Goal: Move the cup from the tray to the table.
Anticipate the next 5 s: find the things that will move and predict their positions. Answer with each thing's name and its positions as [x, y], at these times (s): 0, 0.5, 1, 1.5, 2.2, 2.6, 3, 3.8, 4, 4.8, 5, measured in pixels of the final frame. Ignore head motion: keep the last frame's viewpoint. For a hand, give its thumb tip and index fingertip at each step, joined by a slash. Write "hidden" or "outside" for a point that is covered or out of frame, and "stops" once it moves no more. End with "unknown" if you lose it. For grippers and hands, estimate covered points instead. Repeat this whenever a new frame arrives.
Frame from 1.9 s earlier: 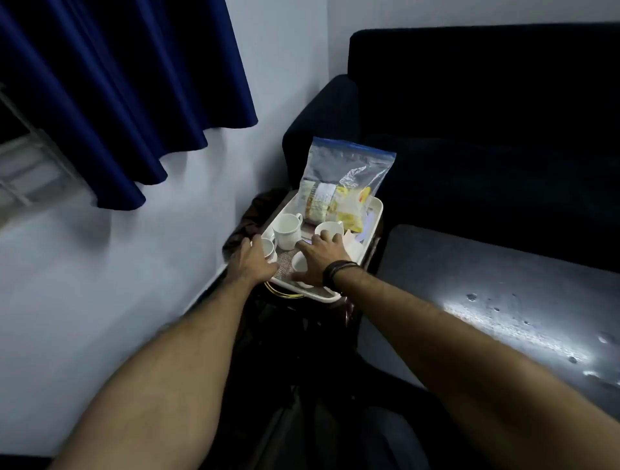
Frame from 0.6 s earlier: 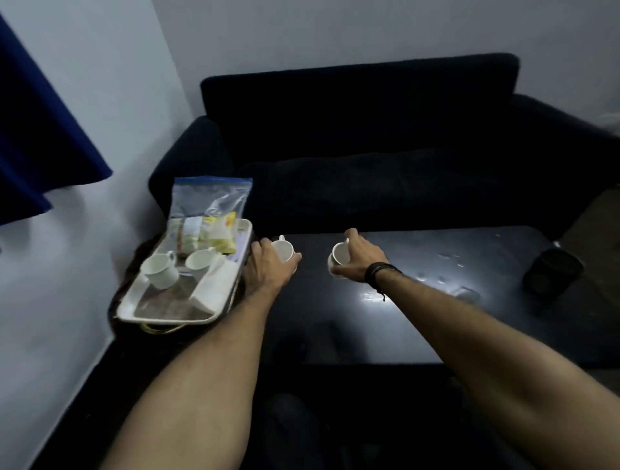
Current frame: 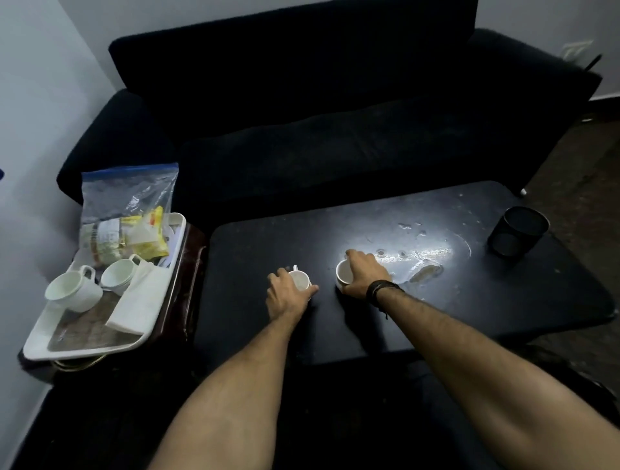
plain white cup: [75, 291] [75, 291] [75, 291] [75, 291] [79, 282] [48, 277] [144, 226] [300, 225] [301, 234] [297, 242] [297, 242]
plain white cup: [120, 275] [120, 275] [120, 275] [120, 275] [113, 276] [86, 251] [195, 201] [342, 222] [338, 234] stops
left hand: [319, 285]/[286, 275] [322, 284]/[292, 272] [328, 281]/[292, 271] [177, 254]/[157, 262] [99, 295]/[65, 275] [75, 278]/[25, 280] [162, 232]/[133, 207] [315, 231]/[293, 218] [314, 240]/[294, 226] [192, 256]/[169, 254] [144, 295]/[120, 297]
right hand: [338, 284]/[349, 260] [338, 277]/[349, 253] [339, 279]/[350, 251] [235, 260]/[242, 227] [99, 293]/[119, 265] [78, 267]/[85, 234] [189, 216]/[188, 180] [339, 228]/[339, 208] [335, 236]/[333, 218] [238, 237]/[252, 216] [185, 272]/[200, 250]

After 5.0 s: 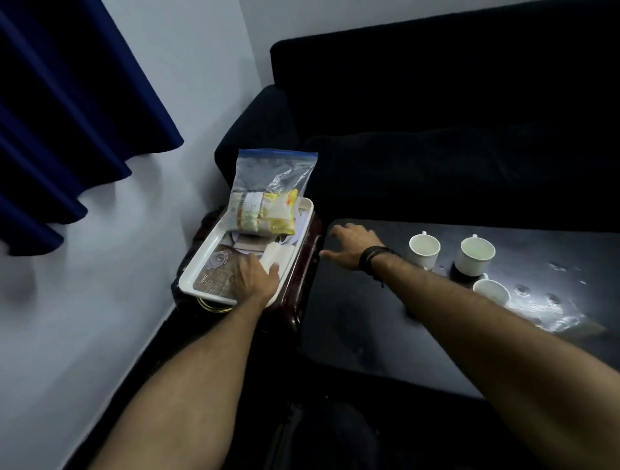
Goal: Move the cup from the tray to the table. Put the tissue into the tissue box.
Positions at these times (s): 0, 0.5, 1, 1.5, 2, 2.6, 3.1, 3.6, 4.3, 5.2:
folded white tissues: [274, 258] [270, 267] [316, 219] [511, 219] outside outside outside outside outside outside
left hand: [276, 265]/[256, 261] [266, 277]/[249, 280] [313, 240]/[314, 245] [455, 255]/[450, 268] outside outside outside outside outside outside
right hand: [321, 253]/[334, 236] [272, 280]/[287, 258] [316, 220]/[320, 225] [539, 227]/[540, 225] outside outside outside outside outside outside

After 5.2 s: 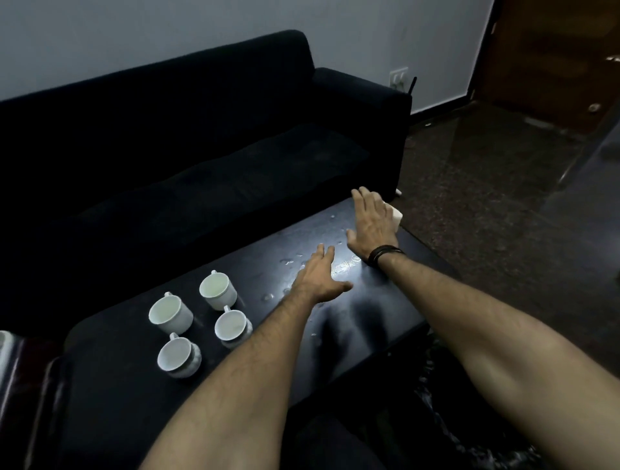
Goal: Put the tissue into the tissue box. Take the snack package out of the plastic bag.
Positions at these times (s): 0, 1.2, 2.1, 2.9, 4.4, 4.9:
clear zip plastic bag: outside outside outside [52, 383] [78, 441] [87, 441]
yellow snack packet: outside outside outside [58, 407] outside outside
white printed snack packet: outside outside outside [26, 416] outside outside
left hand: [350, 283]/[328, 242] outside outside outside [55, 398]/[71, 401] [66, 397]/[83, 401]
right hand: [349, 234]/[357, 195] outside outside [111, 422]/[115, 402] [38, 411]/[74, 401] [71, 410]/[74, 408]

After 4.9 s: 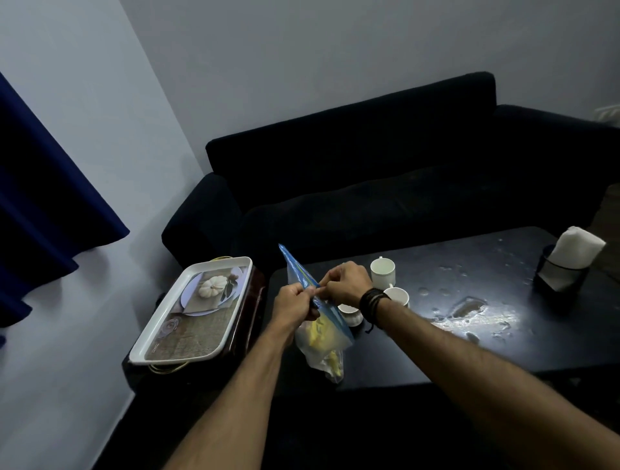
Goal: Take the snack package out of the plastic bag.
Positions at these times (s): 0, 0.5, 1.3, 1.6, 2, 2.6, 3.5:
clear zip plastic bag: [319, 318] [311, 316] [301, 321] [305, 317] [305, 321] [311, 322] [307, 313]
white printed snack packet: [309, 338] [299, 328] [290, 336] [295, 328] [294, 330] [302, 317] [297, 323]
left hand: [312, 288]/[318, 295] [299, 283]/[299, 288] [288, 293]/[297, 301] [287, 297]/[292, 314] [296, 289]/[289, 308] [286, 326]/[285, 324] [269, 267]/[264, 281]
right hand: [320, 293]/[321, 292] [308, 278]/[306, 280] [289, 291]/[301, 291] [317, 277]/[321, 277] [302, 301]/[311, 281] [343, 284]/[334, 267] [320, 256]/[314, 249]

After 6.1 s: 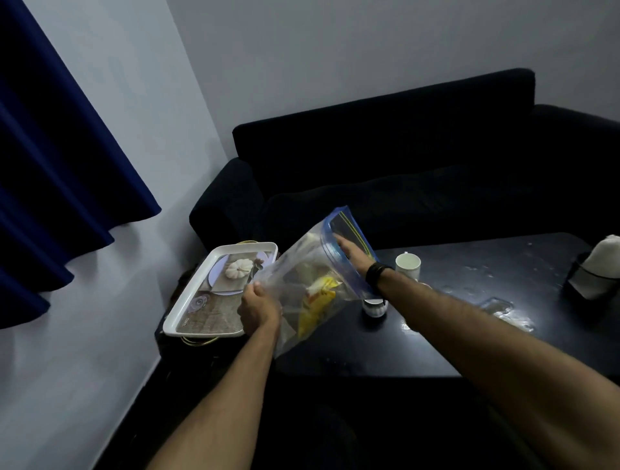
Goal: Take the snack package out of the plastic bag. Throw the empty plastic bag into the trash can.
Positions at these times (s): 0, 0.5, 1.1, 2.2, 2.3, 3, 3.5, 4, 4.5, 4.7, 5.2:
clear zip plastic bag: [312, 281] [311, 270] [290, 278] [249, 270] [253, 270] [269, 262] [318, 245] [348, 231] [354, 233] [362, 242] [374, 202]
yellow snack packet: [319, 301] [329, 282] [354, 253] [315, 331] [322, 334] stops
white printed snack packet: [312, 264] [338, 236] [372, 217] [321, 299] [319, 301] [309, 299] stops
left hand: [254, 284]/[260, 289] [256, 273]/[255, 284] [222, 267]/[226, 281] [189, 293]/[204, 289] [193, 292]/[208, 290] [216, 282]/[229, 283] [278, 255]/[255, 267] [280, 186]/[275, 196] [275, 186]/[278, 195] [287, 179]/[287, 194] [335, 212]/[342, 201]
right hand: [328, 251]/[326, 241] [349, 250]/[342, 227] [369, 236]/[380, 215] [324, 305]/[335, 285] [326, 305]/[336, 283] [290, 263]/[297, 260] [349, 214]/[342, 212] [376, 190]/[367, 188] [388, 189]/[383, 186] [386, 218]/[384, 201] [411, 230]/[406, 200]

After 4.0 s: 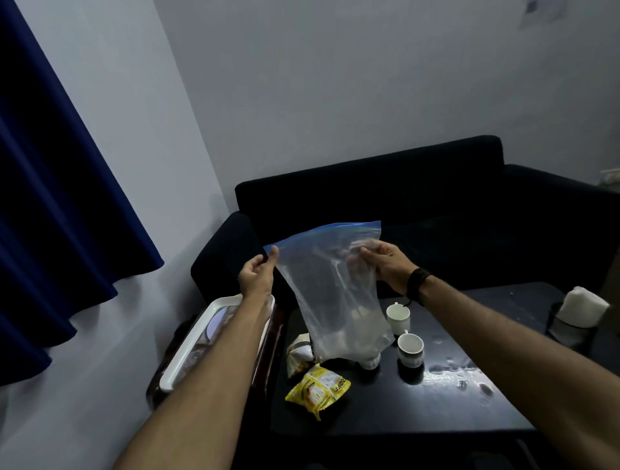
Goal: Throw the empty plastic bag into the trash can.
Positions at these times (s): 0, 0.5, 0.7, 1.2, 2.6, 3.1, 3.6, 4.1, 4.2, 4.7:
clear zip plastic bag: [334, 291] [339, 293] [346, 301] [355, 267] [460, 256] outside outside outside outside outside
left hand: [277, 249]/[272, 257] [272, 249]/[275, 257] [282, 244]/[282, 255] [324, 271]/[330, 262] [438, 256]/[430, 251] outside/[609, 329] outside outside outside [602, 452]/[594, 412]
right hand: [360, 252]/[352, 250] [369, 252]/[365, 249] [369, 277]/[367, 262] [391, 287]/[385, 260] [465, 238]/[452, 238] [610, 356]/[612, 327] outside outside outside outside

